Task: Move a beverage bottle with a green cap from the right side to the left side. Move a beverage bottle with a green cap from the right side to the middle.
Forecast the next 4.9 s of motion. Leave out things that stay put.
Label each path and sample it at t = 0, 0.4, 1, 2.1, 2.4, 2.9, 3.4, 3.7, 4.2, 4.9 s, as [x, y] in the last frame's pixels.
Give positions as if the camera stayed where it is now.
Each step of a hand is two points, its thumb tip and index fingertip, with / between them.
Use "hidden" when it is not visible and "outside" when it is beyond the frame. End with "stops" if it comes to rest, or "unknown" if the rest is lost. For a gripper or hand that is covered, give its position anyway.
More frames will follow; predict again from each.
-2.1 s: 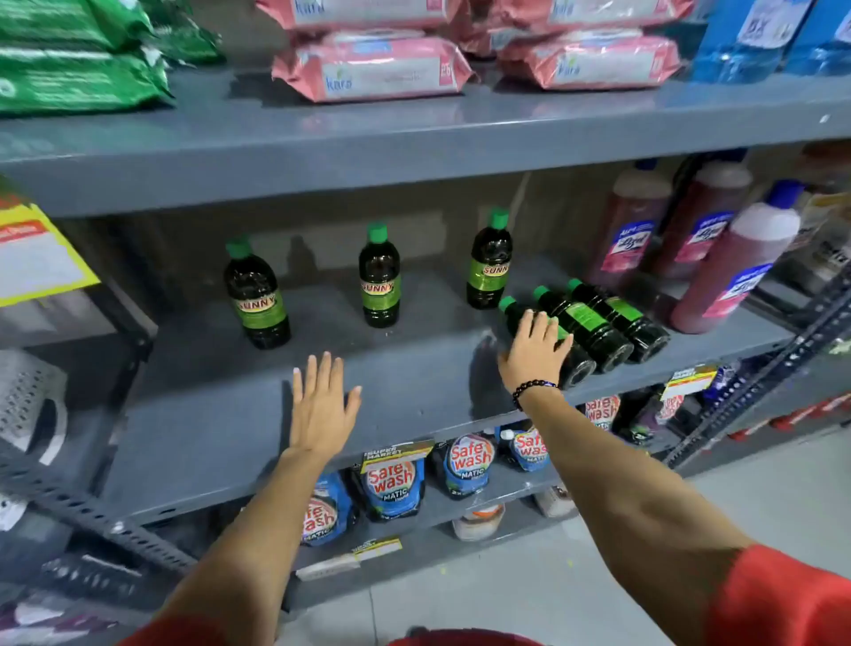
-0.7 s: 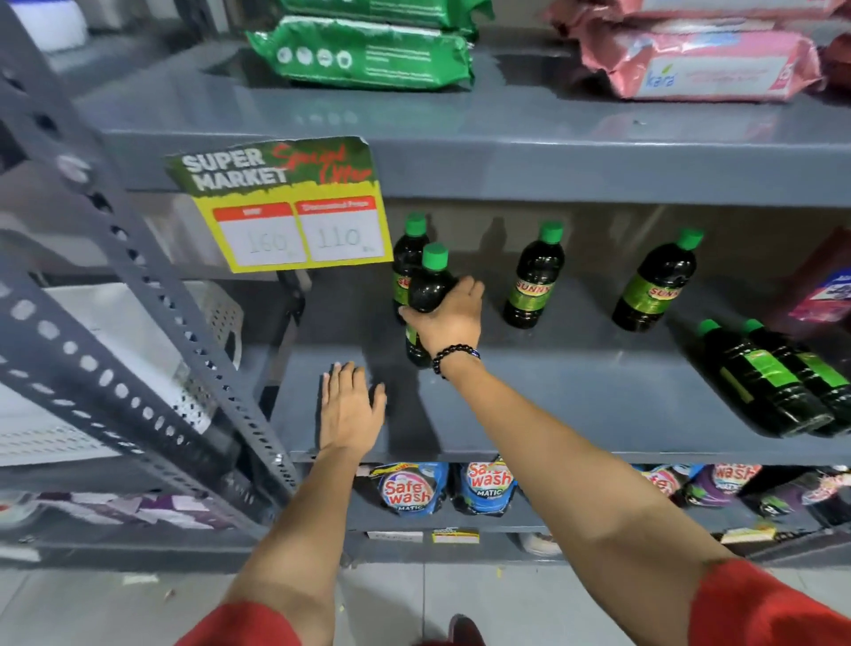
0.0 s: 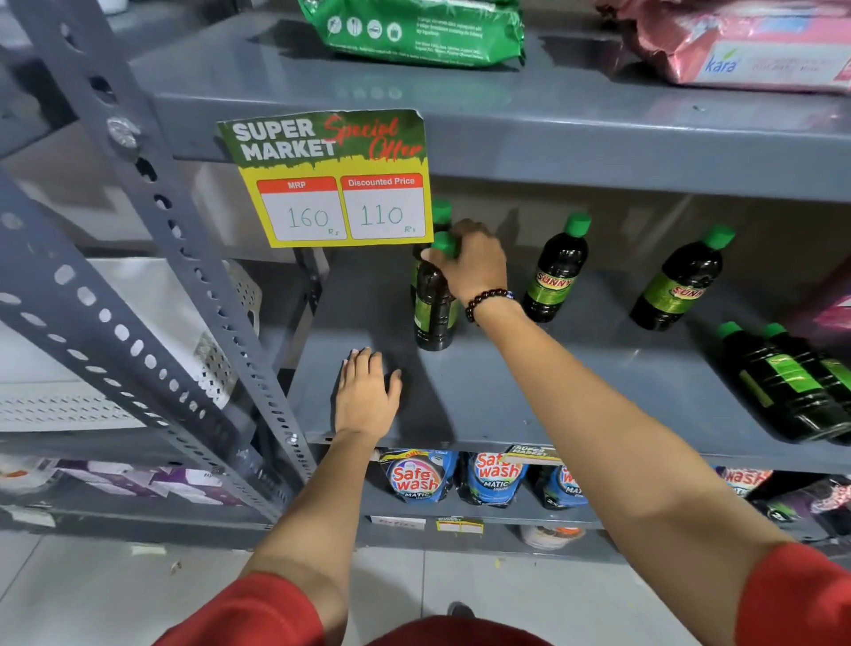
dark Sunny bottle with green cap: [779, 385] [779, 385] [779, 385] [783, 380] [778, 381] [615, 301] [571, 305] [571, 306] [568, 306] [563, 304]
left hand: [393, 375]/[374, 359] [392, 376]/[374, 360] [392, 375]/[374, 361] [534, 380]/[513, 362] [532, 377]/[511, 361] [506, 375]/[479, 371] [506, 374]/[481, 376] [507, 375]/[480, 376] [499, 380]/[478, 373] [548, 378]/[523, 383]
right hand: [427, 252]/[446, 238] [419, 250]/[434, 233] [435, 253]/[424, 228] [759, 369]/[788, 354] [752, 387]/[799, 364] [600, 315]/[630, 299] [561, 278]/[600, 265] [574, 257]/[570, 243] [575, 270]/[572, 245] [662, 267]/[661, 240]

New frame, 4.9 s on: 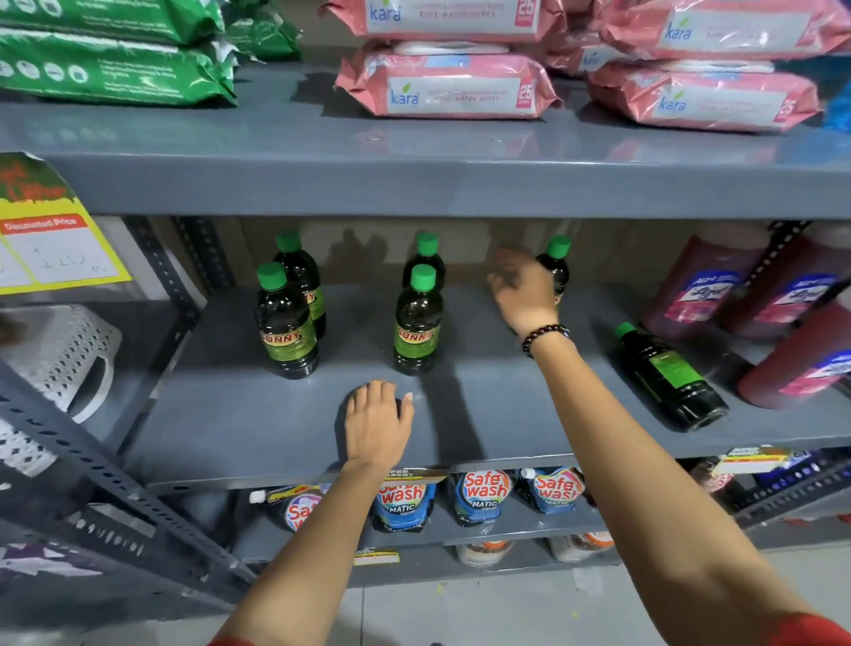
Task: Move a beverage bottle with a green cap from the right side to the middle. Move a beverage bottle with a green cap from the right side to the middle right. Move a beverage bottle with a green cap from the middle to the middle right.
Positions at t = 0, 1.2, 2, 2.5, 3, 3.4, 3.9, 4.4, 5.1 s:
dark Sunny bottle with green cap: [670, 378] [602, 326] [557, 323] [555, 322] [557, 319] [555, 318] [575, 359] [585, 373] [587, 374]
left hand: [406, 396]/[391, 404] [488, 404]/[468, 396] [481, 412]/[468, 392] [481, 408]/[467, 390] [480, 412]/[467, 393] [485, 404]/[468, 395] [483, 409]/[467, 397] [482, 409]/[466, 398] [381, 406]/[369, 403]
right hand: [493, 279]/[492, 254] [575, 347]/[600, 337] [569, 282]/[564, 265] [566, 278]/[568, 258] [556, 290]/[599, 256] [527, 340]/[557, 339] [549, 390]/[571, 377] [557, 406]/[581, 390] [428, 359]/[467, 339]

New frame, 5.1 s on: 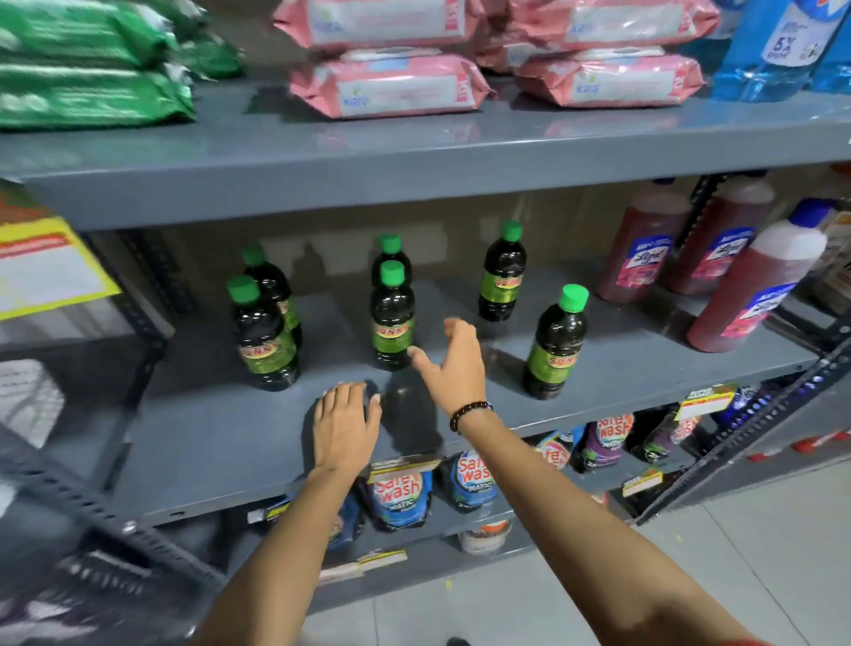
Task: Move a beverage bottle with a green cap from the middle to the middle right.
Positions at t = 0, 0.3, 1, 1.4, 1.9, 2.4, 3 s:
dark Sunny bottle with green cap: [263, 337] [263, 337] [263, 337] [263, 337] [263, 337] [254, 338] [249, 394]
dark Sunny bottle with green cap: [392, 317] [388, 315] [406, 360] [407, 367] stops
left hand: [366, 401]/[354, 402] [298, 428]/[279, 416] [294, 428]/[280, 424] [293, 429]/[279, 421] [221, 437]/[199, 426] [228, 445]/[199, 435] [226, 445]/[200, 441]
right hand: [406, 348]/[440, 325] [355, 326]/[408, 311] [387, 375]/[413, 362] [378, 380]/[425, 349] [243, 371]/[281, 334] [219, 348]/[269, 327] [210, 410]/[260, 384]

